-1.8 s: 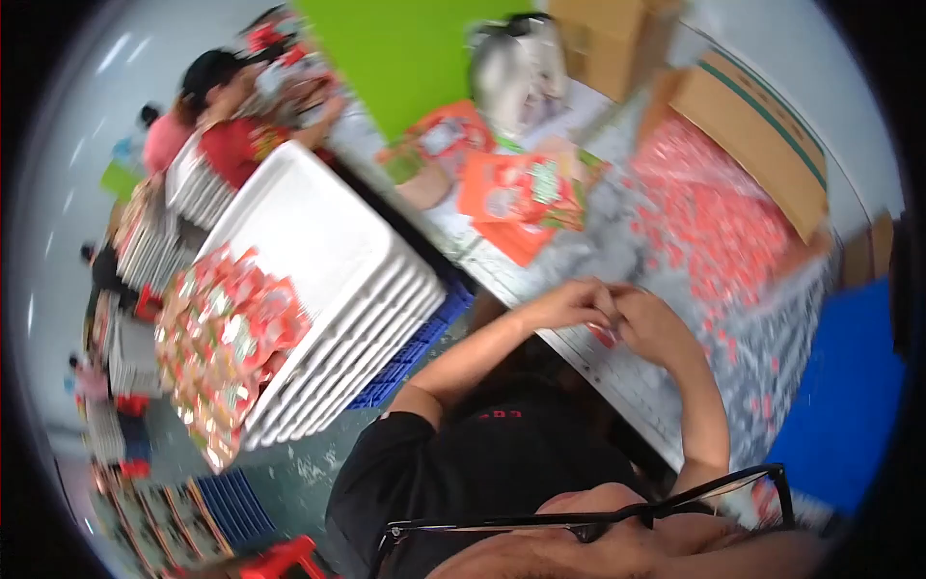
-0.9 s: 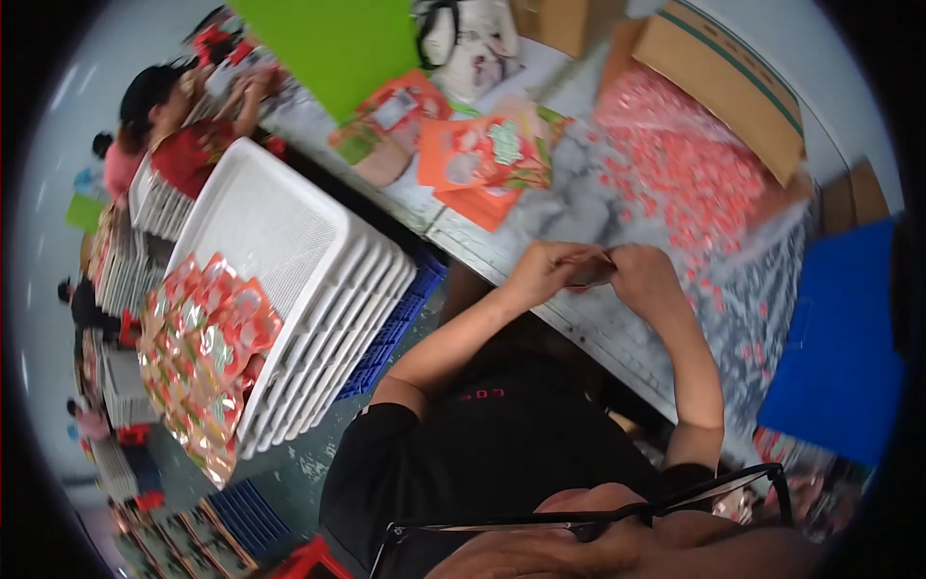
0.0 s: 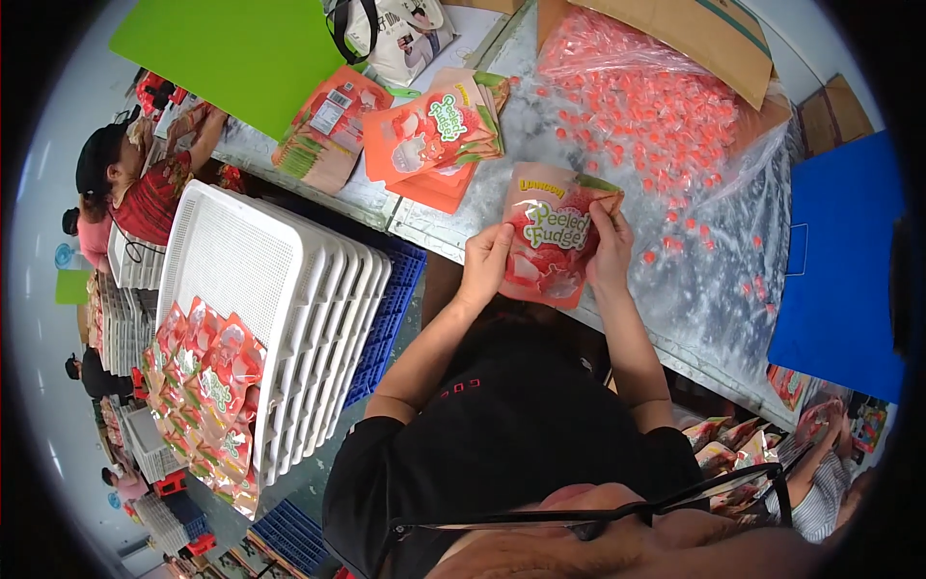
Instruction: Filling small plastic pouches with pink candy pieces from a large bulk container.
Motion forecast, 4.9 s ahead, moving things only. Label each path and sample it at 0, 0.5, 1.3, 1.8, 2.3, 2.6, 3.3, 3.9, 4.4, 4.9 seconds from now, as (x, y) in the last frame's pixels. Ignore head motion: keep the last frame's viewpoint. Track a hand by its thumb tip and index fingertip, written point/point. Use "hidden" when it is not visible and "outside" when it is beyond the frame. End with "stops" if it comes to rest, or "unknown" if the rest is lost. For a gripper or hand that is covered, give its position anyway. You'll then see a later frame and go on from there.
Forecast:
red Peeled Fudge pouch: (554, 234) (536, 251) (524, 259) (532, 255) (493, 265) (437, 258) (173, 319) stops
red Peeled Fudge pouch: (431, 130) (431, 130) (431, 130) (431, 130) (431, 130) (431, 130) (431, 130) (431, 130) (422, 127) (502, 244)
left hand: (510, 229)/(517, 240) (522, 219)/(528, 212) (564, 268)/(547, 218) (525, 225)/(471, 195) (471, 218)/(487, 217) (396, 206)/(421, 201) (204, 283)/(183, 292) (458, 113)/(430, 114) (470, 125)/(458, 136) (516, 250)/(505, 257)
right hand: (596, 205)/(590, 195) (553, 221)/(547, 208) (555, 220)/(555, 219) (562, 215)/(561, 214) (541, 207)/(536, 205) (495, 178)/(480, 165) (564, 235)/(559, 232) (601, 247)/(602, 234) (606, 249)/(607, 236) (516, 279)/(514, 262)

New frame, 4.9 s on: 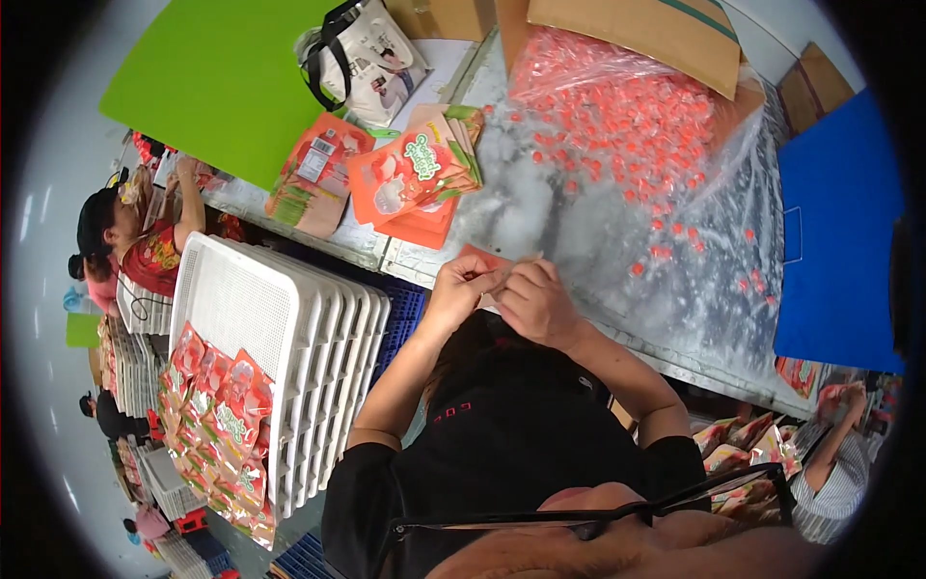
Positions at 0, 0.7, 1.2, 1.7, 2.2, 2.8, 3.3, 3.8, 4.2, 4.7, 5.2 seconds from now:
red Peeled Fudge pouch: (488, 275) (482, 340) (464, 326) (467, 323) (463, 322) (457, 314) (471, 301) (495, 274) (509, 261) (492, 274) (485, 278)
handful of pink wrapped candies: hidden hidden (544, 162) (547, 221) (542, 226) (543, 230) (549, 249) (529, 252) hidden hidden hidden
handful of pink wrapped candies: hidden hidden hidden hidden hidden hidden hidden hidden (583, 172) (562, 206) (565, 242)
left hand: (501, 280)/(491, 287) (503, 347)/(518, 290) (473, 339)/(477, 282) (476, 338)/(480, 279) (471, 337)/(473, 280) (466, 331)/(464, 272) (478, 319)/(470, 258) (506, 299)/(501, 239) (516, 288)/(496, 227) (502, 300)/(473, 241) (497, 303)/(465, 248)
right hand: (504, 307)/(499, 292) (501, 330)/(518, 323) (515, 190)/(520, 163) (594, 203)/(579, 188) (556, 236)/(566, 207) (544, 247)/(555, 213) (536, 249)/(538, 242) (532, 242)/(528, 234) (543, 240)/(527, 219) (543, 218)/(550, 200) (585, 246)/(588, 222)

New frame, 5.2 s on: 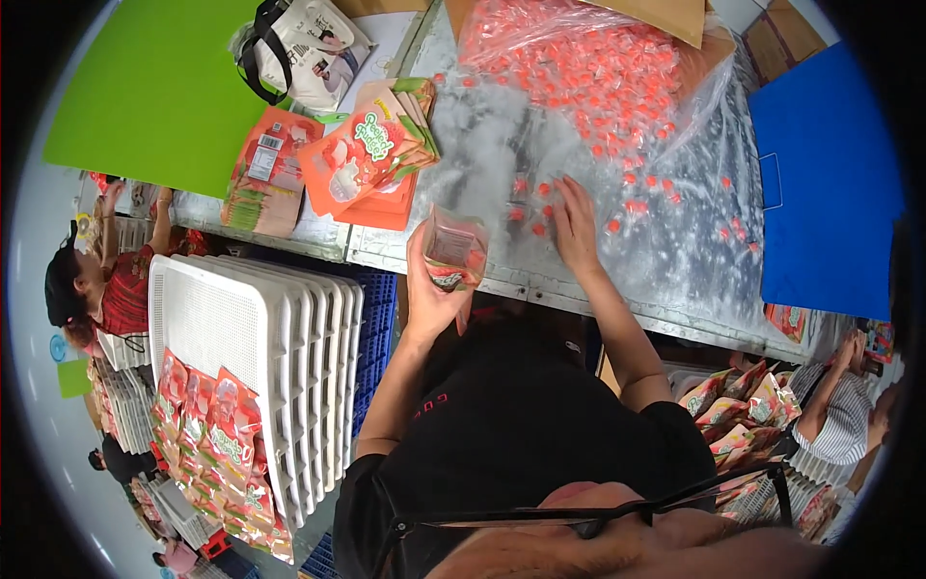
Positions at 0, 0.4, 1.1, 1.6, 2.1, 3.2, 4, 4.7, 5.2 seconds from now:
red Peeled Fudge pouch: (453, 255) (445, 254) (482, 243) (490, 242) (463, 242) (446, 244) (476, 256) (487, 221) (480, 215)
handful of pink wrapped candies: (534, 206) (533, 207) (543, 197) (503, 218) hidden hidden hidden hidden hidden
handful of pink wrapped candies: hidden hidden (631, 198) (631, 198) (625, 194) (554, 213) (538, 191) (477, 209) hidden
left hand: (470, 278)/(429, 225) (468, 279)/(424, 224) (491, 269)/(465, 206) (503, 266)/(487, 207) (474, 268)/(443, 216) (458, 272)/(424, 218) (482, 261)/(442, 211) (520, 244)/(462, 182) (512, 257)/(439, 191)
right hand: (555, 207)/(556, 182) (547, 197)/(554, 161) (553, 173)/(540, 178) (513, 211)/(498, 192) (607, 186)/(618, 169) (537, 246)/(537, 199) (532, 182)/(529, 186) (471, 192)/(467, 184) (515, 228)/(505, 219)

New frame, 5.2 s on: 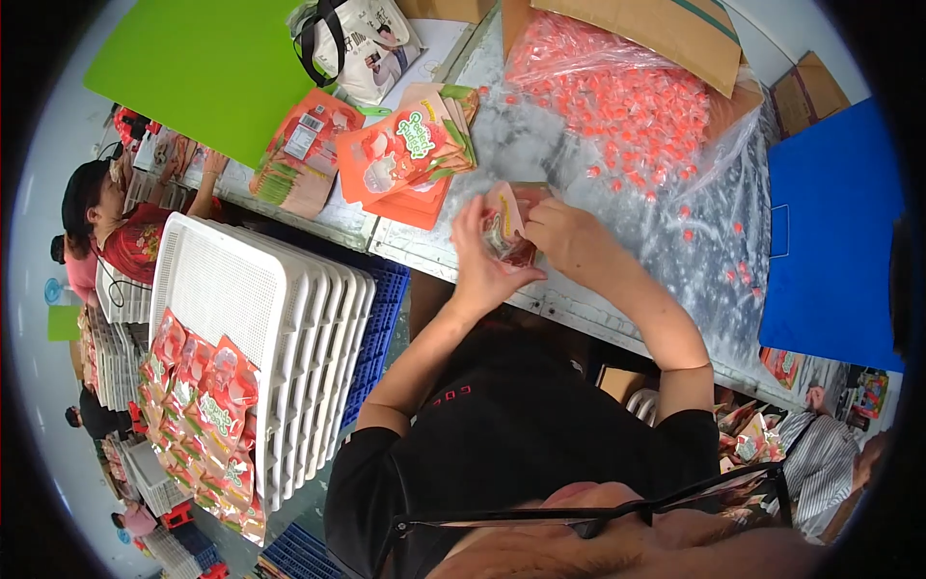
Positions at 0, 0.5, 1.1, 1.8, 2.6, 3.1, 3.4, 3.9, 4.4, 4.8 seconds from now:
red Peeled Fudge pouch: (511, 226) (498, 248) (494, 247) (500, 265) (497, 260) (500, 271) (487, 272) (445, 273) (170, 376) (176, 375)
left hand: (533, 271)/(476, 197) (505, 272)/(506, 252) (497, 246)/(492, 229) (479, 223)/(490, 220) (540, 274)/(513, 224) (488, 231)/(489, 225) (476, 230)/(480, 226) (404, 224)/(425, 221) (167, 385)/(156, 406) (206, 361)/(184, 349)
right hand: (542, 243)/(535, 233) (525, 276)/(522, 259) (522, 221)/(522, 195) (515, 226)/(508, 216) (521, 225)/(514, 220) (515, 235)/(510, 227) (510, 234)/(505, 229) (482, 205)/(469, 196) (523, 214)/(515, 212) (536, 216)/(528, 213)

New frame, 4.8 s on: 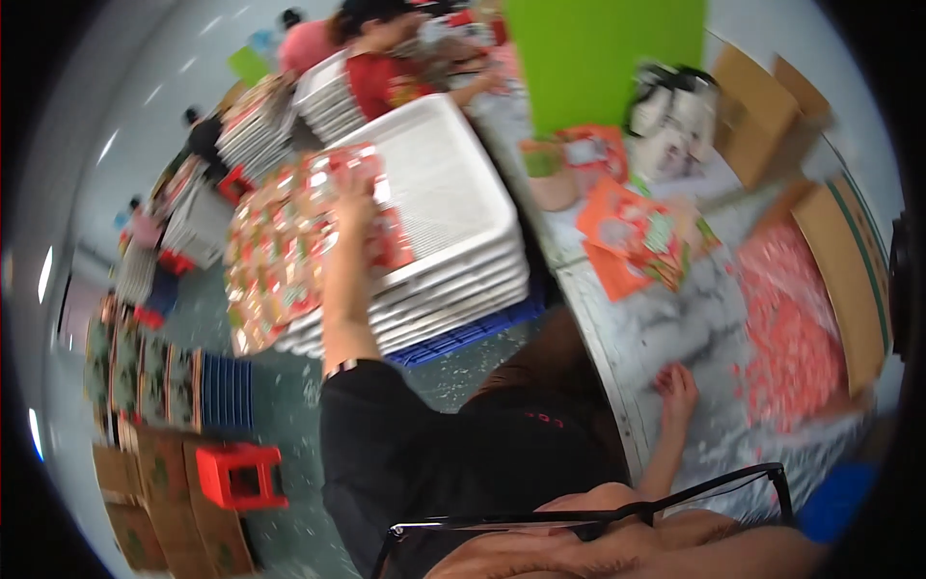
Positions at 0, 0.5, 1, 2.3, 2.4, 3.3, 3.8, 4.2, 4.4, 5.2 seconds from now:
red Peeled Fudge pouch: (637, 229) (637, 229) (634, 224) (641, 330) (646, 343) (629, 386) (599, 373) stops
handful of pink wrapped candies: hidden hidden hidden hidden hidden (762, 398) (744, 382) (703, 392) (687, 394) (682, 396)
left hand: (370, 200)/(364, 175) (686, 244)/(665, 233) (666, 252)/(657, 252) (642, 340)/(634, 336) (643, 360)/(636, 355) (621, 414)/(674, 370) (598, 393)/(643, 362) (602, 397)/(636, 361) stops
right hand: (675, 370)/(671, 363) (670, 373)/(669, 366) (659, 373)/(658, 368) (640, 366)/(660, 345) (643, 367)/(664, 349) (621, 397)/(618, 390) (717, 364)/(731, 357) (714, 400)/(729, 386) (732, 433)/(740, 412) (660, 421)/(683, 409)

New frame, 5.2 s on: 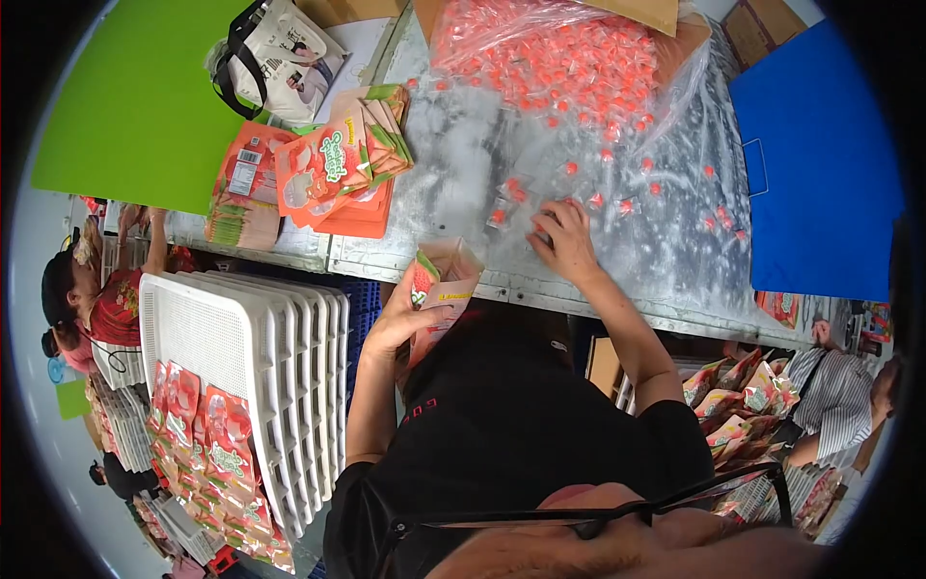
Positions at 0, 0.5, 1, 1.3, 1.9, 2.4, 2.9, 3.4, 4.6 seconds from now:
red Peeled Fudge pouch: (438, 292) (423, 286) (435, 275) (437, 258) (461, 239) (445, 244) (426, 249) (419, 249) (427, 245)
handful of pink wrapped candies: (521, 207) (522, 208) (515, 219) (502, 219) (476, 210) hidden hidden hidden hidden
handful of pink wrapped candies: hidden hidden hidden hidden (603, 163) (596, 143) (576, 190) (572, 196) (523, 202)
left hand: (450, 315)/(438, 252) (435, 309)/(416, 247) (446, 294)/(426, 238) (459, 279)/(444, 222) (481, 260)/(447, 203) (462, 255)/(427, 218) (446, 260)/(410, 228) (441, 269)/(399, 228) (445, 268)/(406, 219)
right hand: (532, 243)/(534, 215) (563, 198)/(561, 170) (506, 230)/(501, 214) (500, 209)/(495, 207) (490, 208)/(484, 196) (572, 143)/(589, 120) (603, 172)/(596, 155) (561, 199)/(569, 174) (513, 211)/(509, 190)

